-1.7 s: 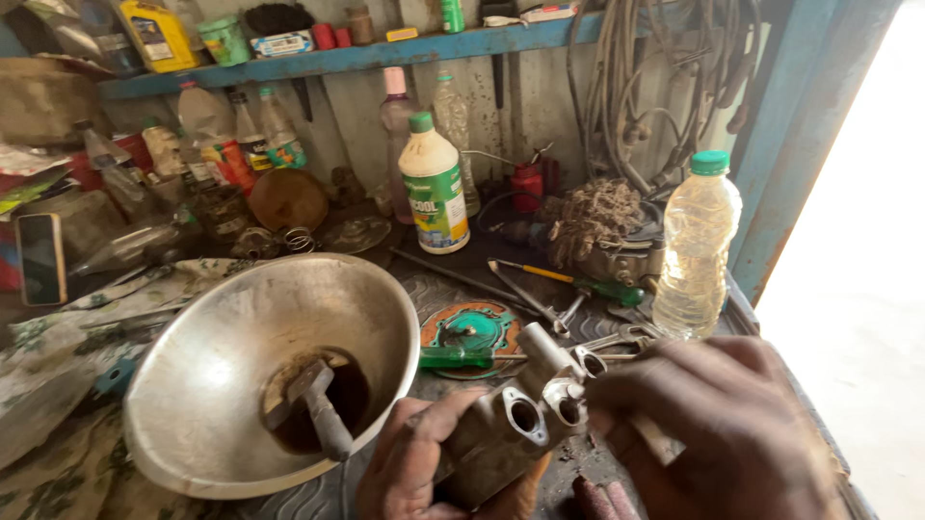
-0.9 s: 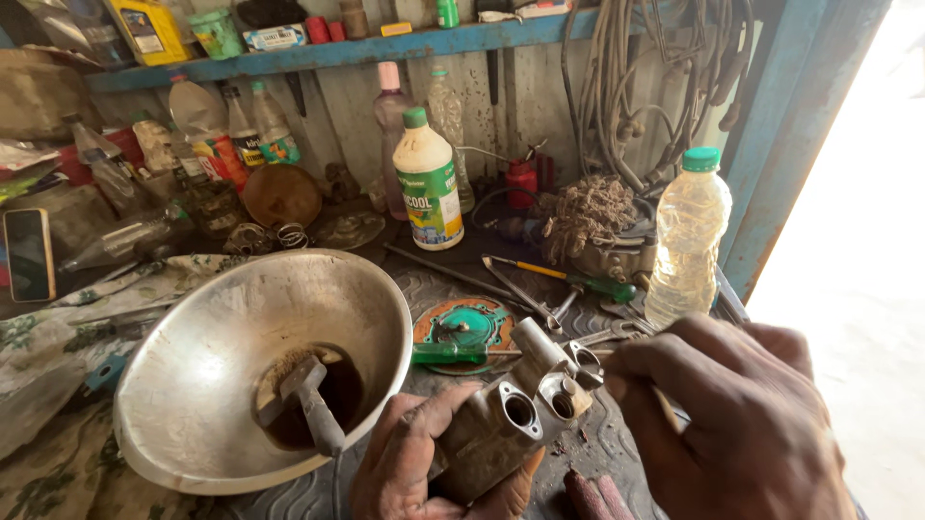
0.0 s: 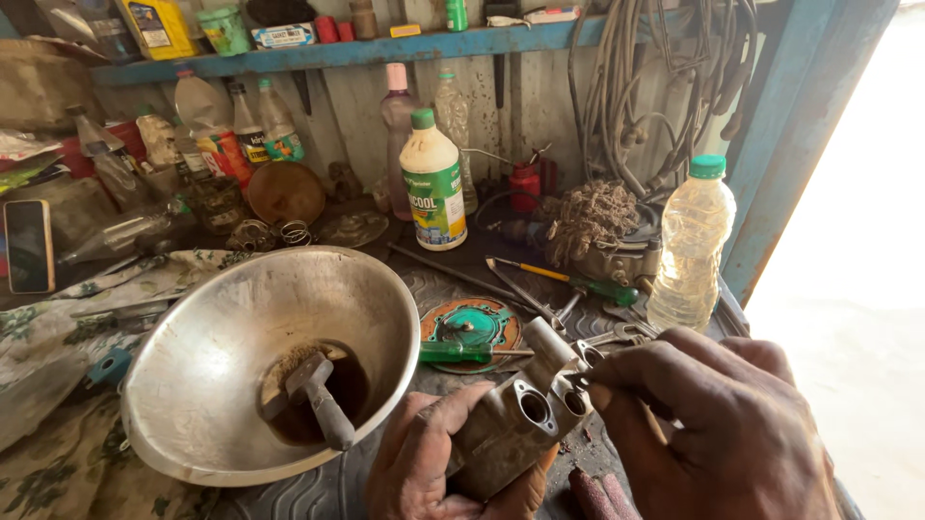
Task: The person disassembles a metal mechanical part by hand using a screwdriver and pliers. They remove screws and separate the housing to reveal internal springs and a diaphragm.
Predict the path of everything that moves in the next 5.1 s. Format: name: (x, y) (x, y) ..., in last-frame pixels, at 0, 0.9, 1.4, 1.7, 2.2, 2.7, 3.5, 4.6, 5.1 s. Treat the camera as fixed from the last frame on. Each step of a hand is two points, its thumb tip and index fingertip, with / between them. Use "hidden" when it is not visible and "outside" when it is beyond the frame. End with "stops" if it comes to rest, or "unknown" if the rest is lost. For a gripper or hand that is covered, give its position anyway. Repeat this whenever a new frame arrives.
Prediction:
cast metal housing with ports: (520, 420) (514, 418) (514, 414) (513, 412) stops
short steel hacksaw blade: (643, 409) (652, 368) (660, 396) (659, 372) (635, 412) (625, 412) (674, 389) (647, 393) (625, 385)
left hand: (552, 454)/(487, 384) (546, 437)/(483, 385) (546, 437)/(483, 382) (549, 439)/(483, 380) (545, 433)/(479, 380) (543, 432)/(474, 377) (543, 451)/(480, 375) (545, 437)/(477, 377) (543, 436)/(481, 378)
right hand: (603, 401)/(601, 383) (705, 370)/(742, 352) (626, 401)/(621, 373) (623, 388)/(635, 362) (605, 418)/(612, 402) (604, 419)/(609, 399) (644, 387)/(649, 363) (629, 392)/(638, 371) (622, 399)/(627, 381)

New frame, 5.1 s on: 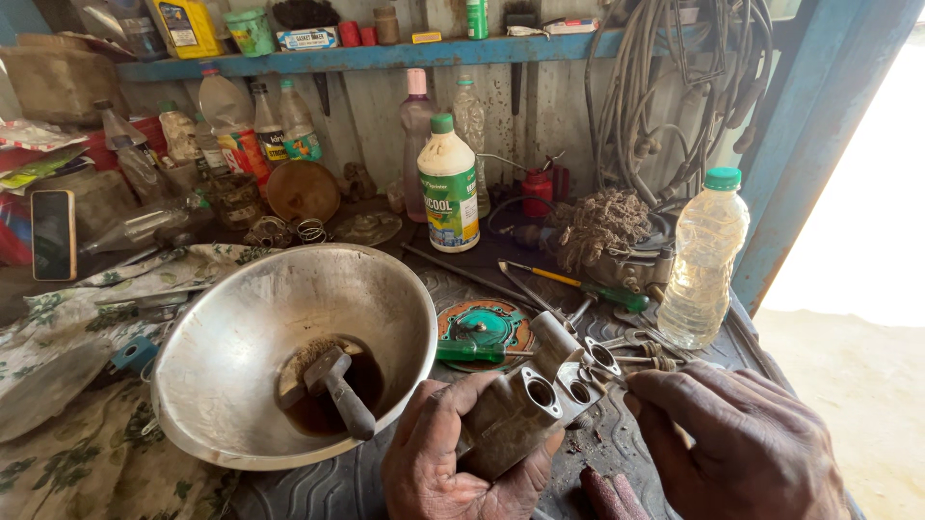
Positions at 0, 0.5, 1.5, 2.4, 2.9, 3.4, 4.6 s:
folded reddish-brown sandpaper: (613, 494) (613, 494) (613, 494) (613, 494) (613, 494) (611, 495) (568, 383)
left hand: (557, 435)/(497, 377) (560, 442)/(495, 375) (560, 453)/(503, 381) (557, 453)/(501, 381) (549, 429)/(485, 374) stops
right hand: (633, 402)/(638, 384) (635, 403)/(637, 381) (639, 399)/(638, 379) (651, 386)/(649, 364) (660, 392)/(653, 379) (619, 459)/(633, 441) (601, 388)/(580, 364)

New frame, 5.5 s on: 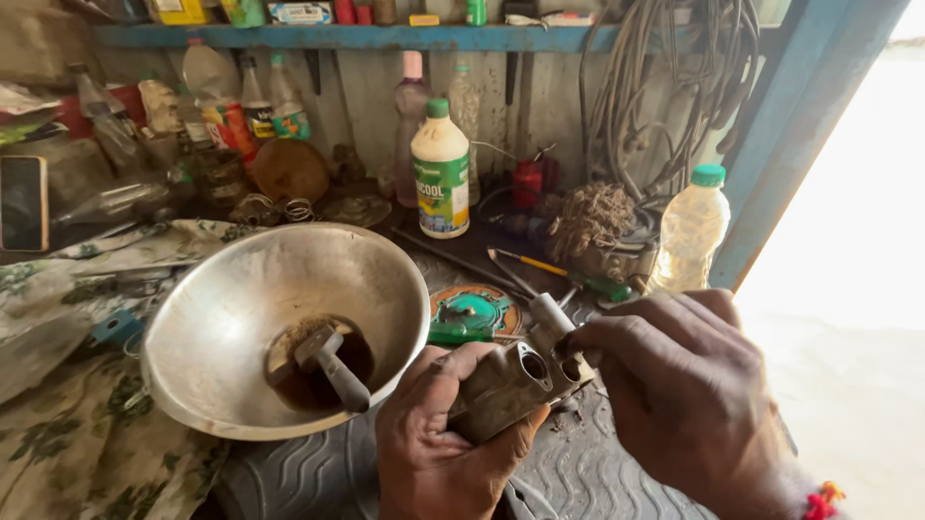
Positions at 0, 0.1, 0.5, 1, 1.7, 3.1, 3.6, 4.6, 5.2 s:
folded reddish-brown sandpaper: (568, 348) (562, 360) (668, 320) (656, 395) (566, 362) (650, 407) (629, 391) (616, 367) (675, 335)
left hand: (544, 419)/(501, 354) (546, 407)/(502, 347) (535, 416)/(492, 356) (531, 402)/(483, 351) (546, 412)/(503, 354) (532, 411)/(490, 352) (534, 425)/(492, 362) (539, 423)/(499, 357) (531, 419)/(491, 351)
right hand: (581, 345)/(566, 330) (584, 354)/(570, 344) (680, 327)/(682, 316) (658, 343)/(655, 322) (572, 362)/(574, 350) (625, 420)/(611, 407) (631, 400)/(623, 393) (627, 372)/(625, 367) (667, 332)/(671, 314)

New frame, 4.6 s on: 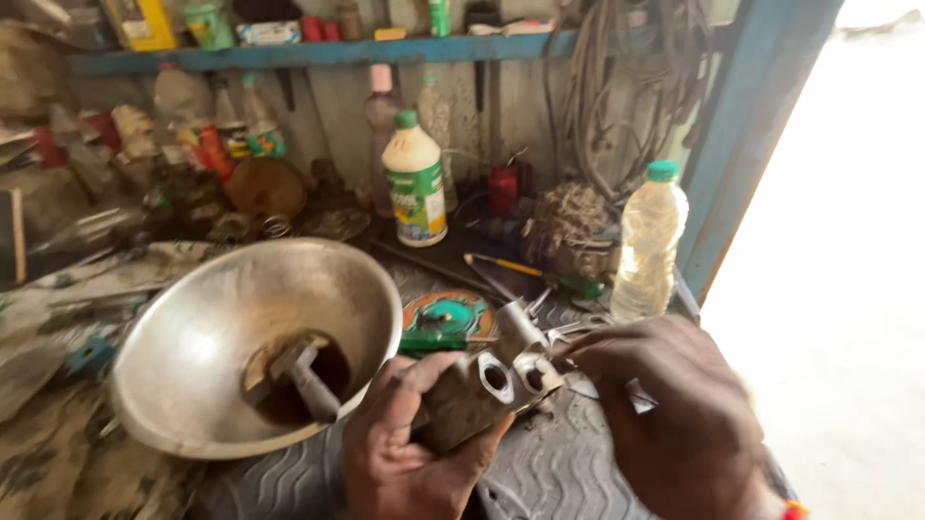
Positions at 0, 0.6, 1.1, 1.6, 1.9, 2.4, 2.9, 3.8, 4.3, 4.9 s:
cast metal housing with ports: (483, 387) (482, 374) (498, 381) (521, 385) (509, 374) (510, 379) (505, 378) (486, 379) (491, 367) (491, 363)
folded reddish-brown sandpaper: (567, 358) (623, 325) (605, 338) (613, 326) (659, 322) (590, 363) hidden hidden (526, 397) hidden
left hand: (508, 417)/(466, 354) (501, 413)/(459, 349) (451, 384)/(435, 314) (558, 409)/(478, 356) (435, 310)/(437, 322) (461, 335)/(464, 348) (468, 327)/(478, 339) (455, 332)/(456, 358) (442, 319)/(457, 345) (535, 373)/(479, 349)
right hand: (589, 362)/(585, 358) (631, 322)/(634, 303) (611, 350)/(601, 337) (630, 329)/(610, 313) (669, 324)/(650, 307) (600, 355)/(591, 334) (578, 401)/(545, 324) (533, 347)/(550, 279) (518, 475)/(518, 394) (545, 408)/(559, 371)

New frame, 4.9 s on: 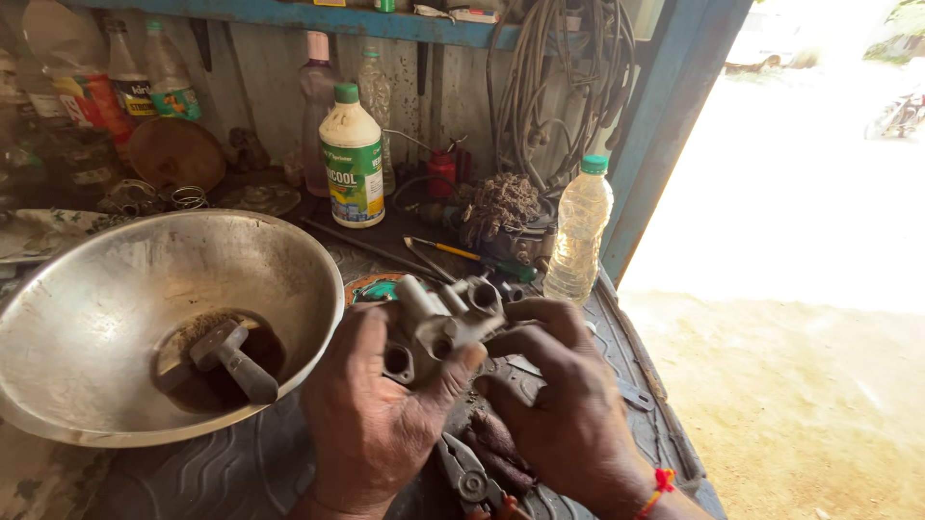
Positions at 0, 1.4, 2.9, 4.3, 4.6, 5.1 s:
cast metal housing with ports: (437, 335) (452, 342) (428, 324) (452, 329) (445, 321) (416, 300)
folded reddish-brown sandpaper: hidden (484, 254) (482, 300) (499, 266) (528, 245) (369, 336)
left hand: (481, 343)/(423, 322) (495, 385)/(437, 335) (481, 351)/(409, 307) (476, 370)/(422, 294) (477, 360)/(419, 292) (402, 339)/(344, 250)
right hand: (488, 380)/(501, 343) (491, 267)/(490, 255) (495, 288)/(473, 278) (513, 257)/(498, 249) (548, 248)/(545, 223) (417, 371)/(387, 303)

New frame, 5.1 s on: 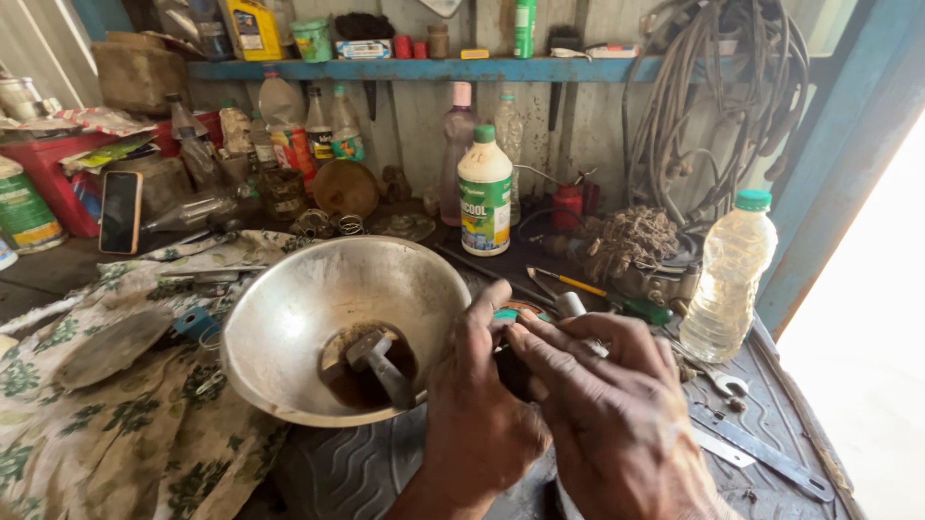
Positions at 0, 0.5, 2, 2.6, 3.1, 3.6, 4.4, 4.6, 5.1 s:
cast metal housing with ports: (556, 339) (566, 352) (553, 342) (582, 354) (595, 375) (558, 345) (586, 376) (583, 377) (593, 379)
folded reddish-brown sandpaper: (512, 368) hidden hidden (526, 374) (670, 387) (791, 367) (640, 369) (638, 376) (641, 353)
left hand: (541, 375)/(494, 288) (540, 357)/(481, 269) (524, 351)/(458, 265) (544, 361)/(478, 274) (622, 417)/(567, 358) (585, 369)/(521, 320) (632, 426)/(555, 361) (631, 417)/(556, 350) (638, 419)/(560, 353)
right hand: (553, 408)/(530, 340) (509, 456)/(522, 338) (563, 472)/(542, 382) (544, 487)/(544, 388) (719, 424)/(696, 388) (820, 360)/(829, 336) (648, 351)/(633, 338) (643, 332)/(641, 349) (649, 321)/(645, 326)

